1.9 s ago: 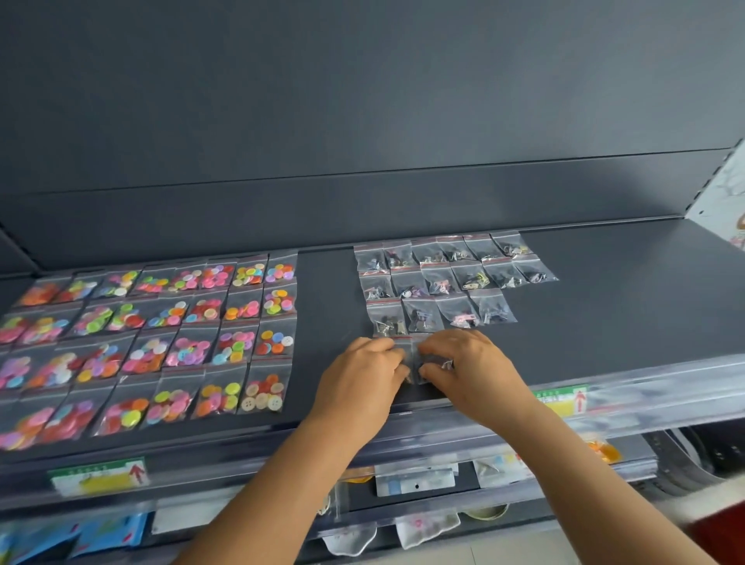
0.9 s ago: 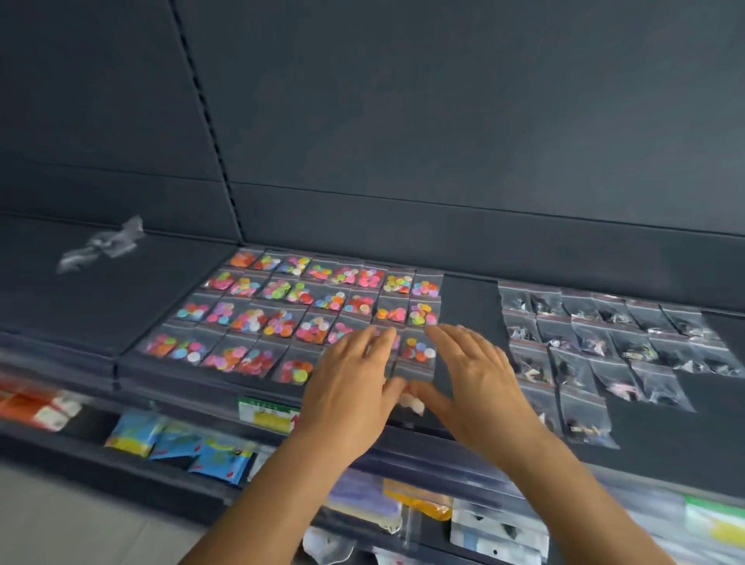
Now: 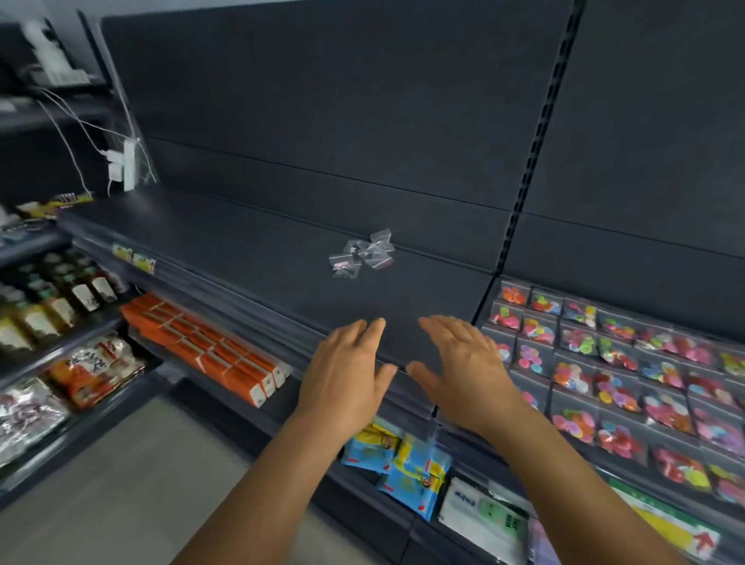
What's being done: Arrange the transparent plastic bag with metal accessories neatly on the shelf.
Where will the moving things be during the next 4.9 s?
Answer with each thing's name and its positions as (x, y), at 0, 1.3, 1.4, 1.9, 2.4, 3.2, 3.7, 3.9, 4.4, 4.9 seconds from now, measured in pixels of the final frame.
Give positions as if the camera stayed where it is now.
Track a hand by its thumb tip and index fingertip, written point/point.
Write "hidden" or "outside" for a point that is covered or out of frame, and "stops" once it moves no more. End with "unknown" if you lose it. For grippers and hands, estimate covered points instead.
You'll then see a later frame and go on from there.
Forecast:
clear zip bag of pink metal accessories: (343, 270) (330, 268) (327, 270) (330, 270) (390, 269) (731, 437) outside outside outside outside
clear zip bag of dark metal accessories: (346, 261) (352, 276) (354, 278) (354, 272) (411, 268) outside outside outside outside outside
left hand: (393, 355)/(379, 303) (323, 264)/(326, 268) (325, 261)/(319, 261) (330, 274)/(323, 278) (387, 279)/(391, 275) outside outside outside outside outside
right hand: (405, 358)/(420, 308) (354, 270)/(362, 271) (351, 271)/(364, 264) (349, 276)/(350, 272) (406, 275)/(411, 267) outside outside outside outside outside

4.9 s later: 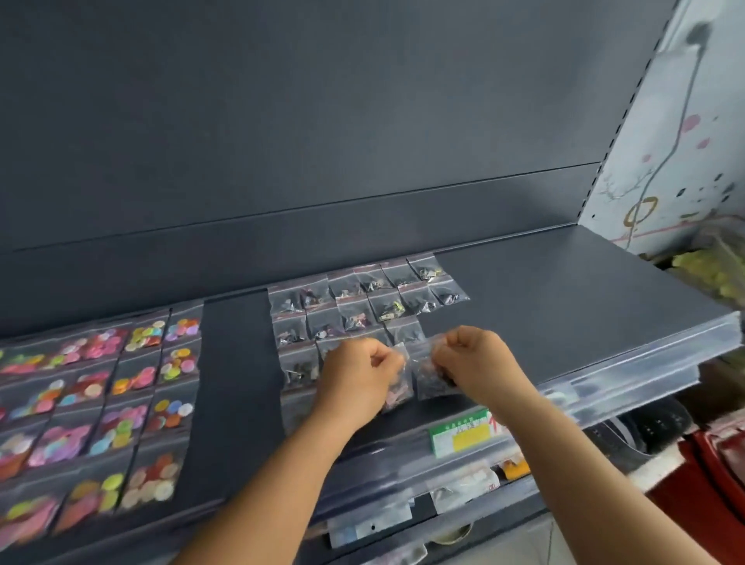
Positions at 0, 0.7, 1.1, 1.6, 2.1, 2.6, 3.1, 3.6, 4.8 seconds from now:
left hand: (401, 348)/(398, 364) (404, 387)/(400, 381) (404, 391)/(401, 379) (397, 381)/(381, 341) (206, 440)/(168, 384) outside outside outside outside
right hand: (441, 353)/(438, 365) (428, 383)/(412, 371) (421, 379)/(403, 369) (403, 373)/(396, 338) (210, 450)/(209, 370) outside outside outside outside

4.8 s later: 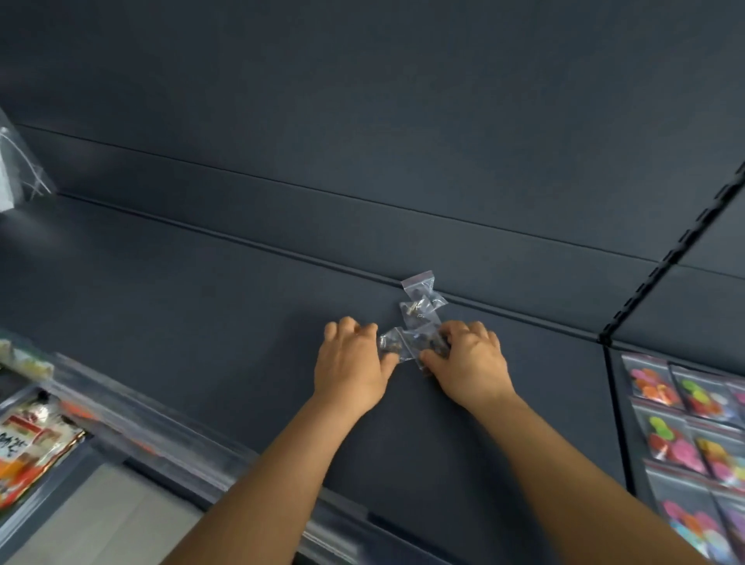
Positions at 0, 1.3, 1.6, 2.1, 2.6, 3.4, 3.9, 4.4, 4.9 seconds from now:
clear zip bag of silver metal accessories: (393, 345) outside outside outside outside outside outside outside outside
clear zip bag of dark metal accessories: (428, 343) outside outside hidden hidden hidden hidden hidden hidden
left hand: (396, 345)/(374, 322) outside outside unknown
right hand: (424, 350)/(442, 331) outside outside unknown

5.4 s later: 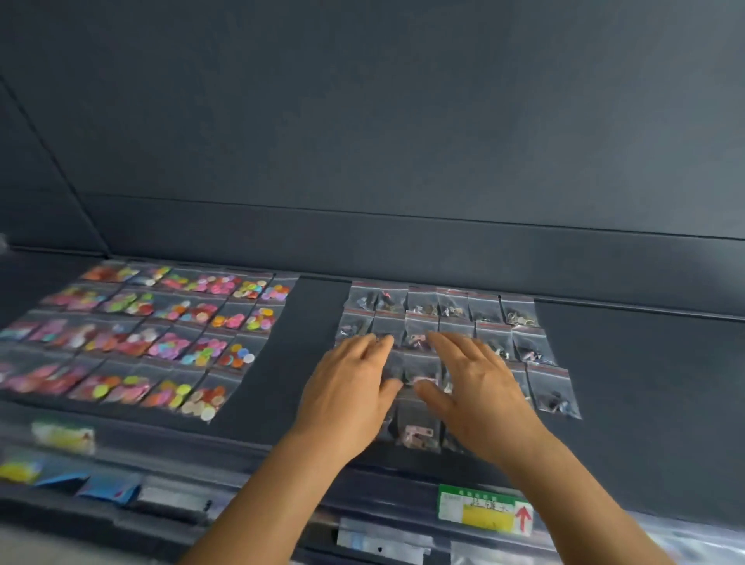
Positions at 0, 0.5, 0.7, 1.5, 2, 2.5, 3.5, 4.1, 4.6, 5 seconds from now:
clear zip bag of metal accessories: hidden outside outside outside outside outside outside (42, 286) (138, 376) (254, 445)
clear zip bag of metal accessories: hidden outside outside outside outside outside outside (37, 284) (139, 395) (250, 474)
left hand: (401, 368)/(391, 317) (125, 386)/(120, 331) (9, 403)/(4, 347) outside outside outside outside (24, 271)/(29, 271) (124, 360)/(128, 366) (257, 430)/(268, 431)
right hand: (410, 374)/(425, 319) (122, 393)/(154, 331) (18, 409)/(51, 345) outside outside outside outside (21, 274)/(13, 276) (128, 383)/(113, 382) (246, 451)/(238, 462)

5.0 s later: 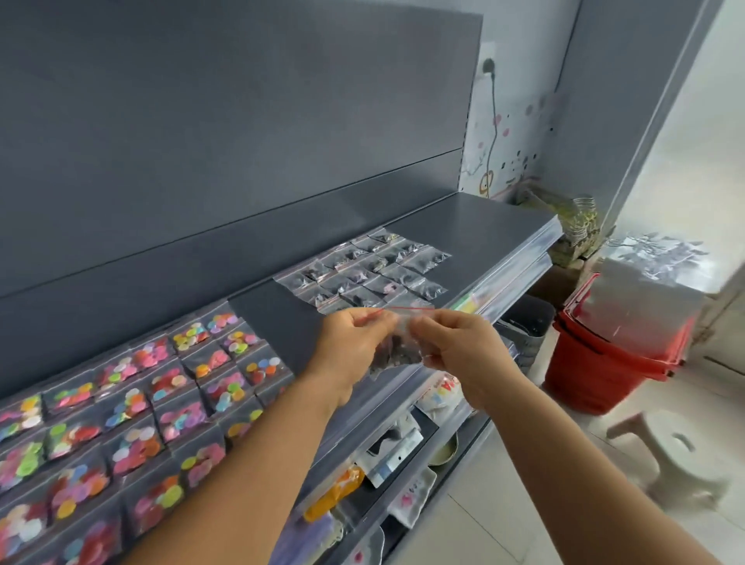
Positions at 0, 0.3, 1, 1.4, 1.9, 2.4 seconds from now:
clear zip bag of metal accessories: (385, 343) (420, 292) (435, 248) (450, 271) (447, 275) (445, 276)
clear zip bag of metal accessories: (412, 335) (445, 279) (455, 233) (468, 257) (469, 263) (463, 266)
left hand: (397, 312)/(395, 318) (429, 268)/(428, 275) (431, 227)/(443, 228) (448, 252)/(456, 251) (453, 269)/(447, 267) (458, 268)/(447, 271)
right hand: (407, 320)/(405, 332) (459, 262)/(453, 271) (456, 227)/(456, 237) (466, 253)/(476, 255) (468, 269)/(465, 271) (460, 268)/(452, 268)

